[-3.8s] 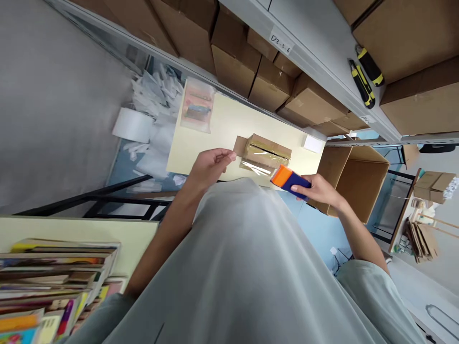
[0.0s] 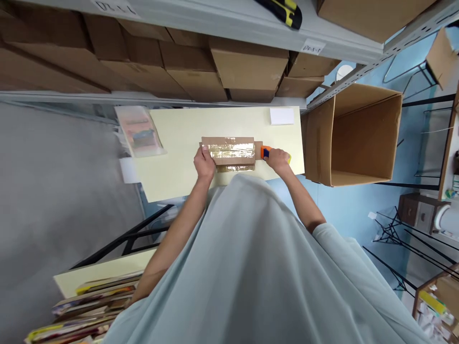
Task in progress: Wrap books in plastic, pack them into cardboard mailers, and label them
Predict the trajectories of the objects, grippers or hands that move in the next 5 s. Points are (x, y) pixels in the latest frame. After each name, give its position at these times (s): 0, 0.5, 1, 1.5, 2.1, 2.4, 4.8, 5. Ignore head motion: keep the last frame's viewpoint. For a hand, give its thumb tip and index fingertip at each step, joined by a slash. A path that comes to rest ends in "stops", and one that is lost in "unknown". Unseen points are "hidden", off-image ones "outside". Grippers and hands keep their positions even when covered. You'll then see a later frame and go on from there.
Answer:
small cardboard mailer box: (229, 153) (206, 159) (206, 159) (206, 159) (227, 152) (229, 153) (221, 148) (223, 149)
orange and blue tape dispenser: (273, 155) (266, 130) outside outside stops
left hand: (210, 144)/(211, 145) (237, 141)/(247, 129) outside (178, 122)/(168, 101) unknown
right hand: (265, 158)/(270, 159) (265, 141)/(269, 137) outside outside (246, 149)/(253, 138) (243, 145)/(253, 138) (243, 155)/(247, 152) (244, 157)/(247, 155)

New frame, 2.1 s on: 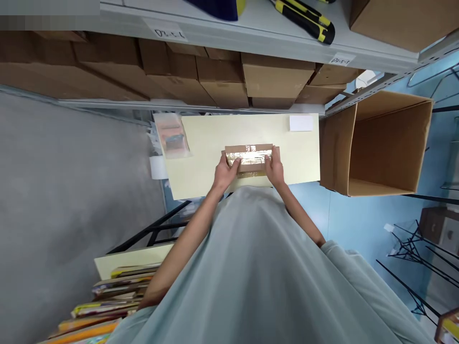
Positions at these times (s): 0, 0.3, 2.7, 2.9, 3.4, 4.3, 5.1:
right hand: (267, 156)/(274, 145) (264, 152)/(273, 144) (264, 162)/(267, 159) (265, 164)/(266, 161) (281, 164)/(282, 157) (265, 151)/(264, 139) (245, 124)/(253, 117)

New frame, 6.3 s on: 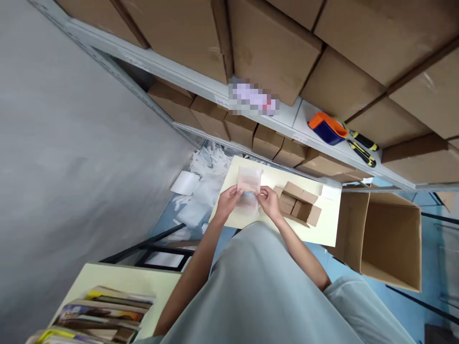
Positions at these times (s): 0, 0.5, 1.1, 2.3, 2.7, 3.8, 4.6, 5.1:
small cardboard mailer box: (297, 205) (297, 205) (291, 206) (297, 206) (299, 206) (300, 209) (302, 211) (305, 212)
plastic-wrapped pink book: (248, 190) (301, 214) (306, 202) (291, 206) (294, 206) (294, 206) hidden hidden
left hand: (244, 189)/(244, 187) (305, 218)/(296, 212) (278, 218)/(280, 216) (279, 213)/(278, 208) (279, 207)/(273, 196) (282, 204)/(285, 196) (285, 191)/(286, 190) (322, 144)/(327, 141)
right hand: (255, 193)/(255, 191) (316, 221)/(310, 216) (319, 208)/(313, 202) (306, 213)/(305, 207) (317, 220)/(316, 217) (311, 211)/(312, 207) (317, 198)/(316, 194) (324, 139)/(329, 127)

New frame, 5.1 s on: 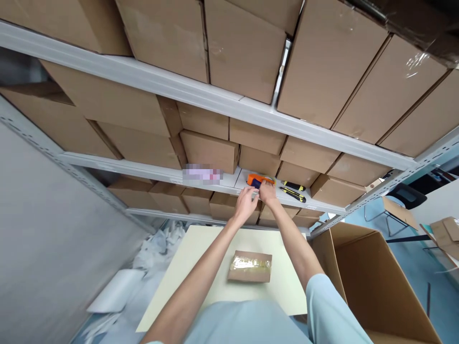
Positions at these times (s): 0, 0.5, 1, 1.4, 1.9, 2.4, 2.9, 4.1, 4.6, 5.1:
small cardboard mailer box: (250, 267) (250, 267) (250, 267) (250, 267) (250, 267) (250, 267) (250, 267) (252, 264) (256, 264) (261, 265)
orange and blue tape dispenser: (259, 182) (261, 227) (266, 257) (267, 266) (265, 280) (258, 293) (269, 278) (258, 263) (262, 265) (305, 266)
left hand: (256, 195)/(259, 192) (254, 238)/(254, 234) (255, 262)/(253, 252) (259, 255)/(261, 250) (257, 272)/(255, 274) (247, 277)/(243, 285) (235, 266)/(234, 269) (235, 263)/(235, 263) (245, 259)/(246, 266) (245, 261)/(244, 263)
right hand: (261, 191)/(263, 183) (259, 232)/(260, 229) (260, 268)/(260, 261) (262, 284)/(264, 271) (264, 304)/(267, 298) (256, 305)/(263, 307) (266, 284)/(277, 289) (248, 273)/(260, 271) (249, 273)/(259, 272) (300, 272)/(309, 275)

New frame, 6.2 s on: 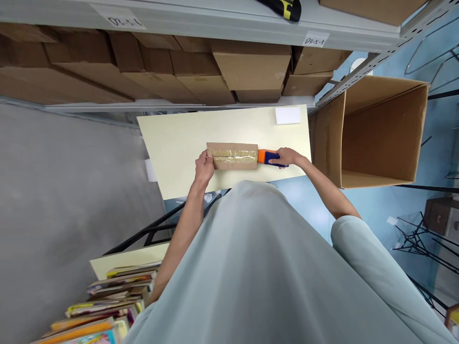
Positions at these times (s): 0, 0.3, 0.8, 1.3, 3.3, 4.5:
orange and blue tape dispenser: (273, 158) (265, 162) (272, 159) (280, 160) outside outside
left hand: (212, 150)/(214, 150) (214, 150)/(198, 145) (219, 150)/(192, 142) (217, 151)/(193, 142) unknown
right hand: (268, 164)/(278, 165) (261, 166)/(270, 170) (265, 165)/(271, 166) (272, 164)/(279, 165) (241, 149)/(254, 139) (249, 160)/(256, 149)

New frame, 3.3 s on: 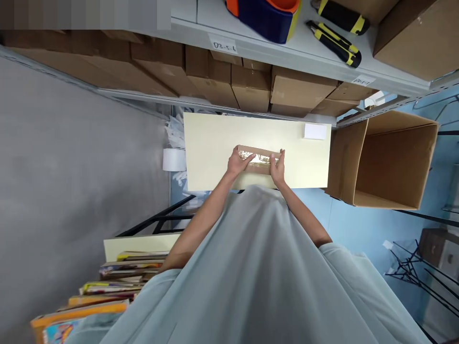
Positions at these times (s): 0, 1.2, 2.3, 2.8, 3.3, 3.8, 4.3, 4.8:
small cardboard mailer box: (258, 161) (263, 161) (273, 160) stops
right hand: (274, 156)/(285, 149) (279, 166)/(284, 158) (294, 172)/(291, 166) (311, 164)/(306, 160) (324, 153)/(318, 150) (323, 143)/(318, 141) (312, 143)/(310, 138) (311, 144)/(309, 138)

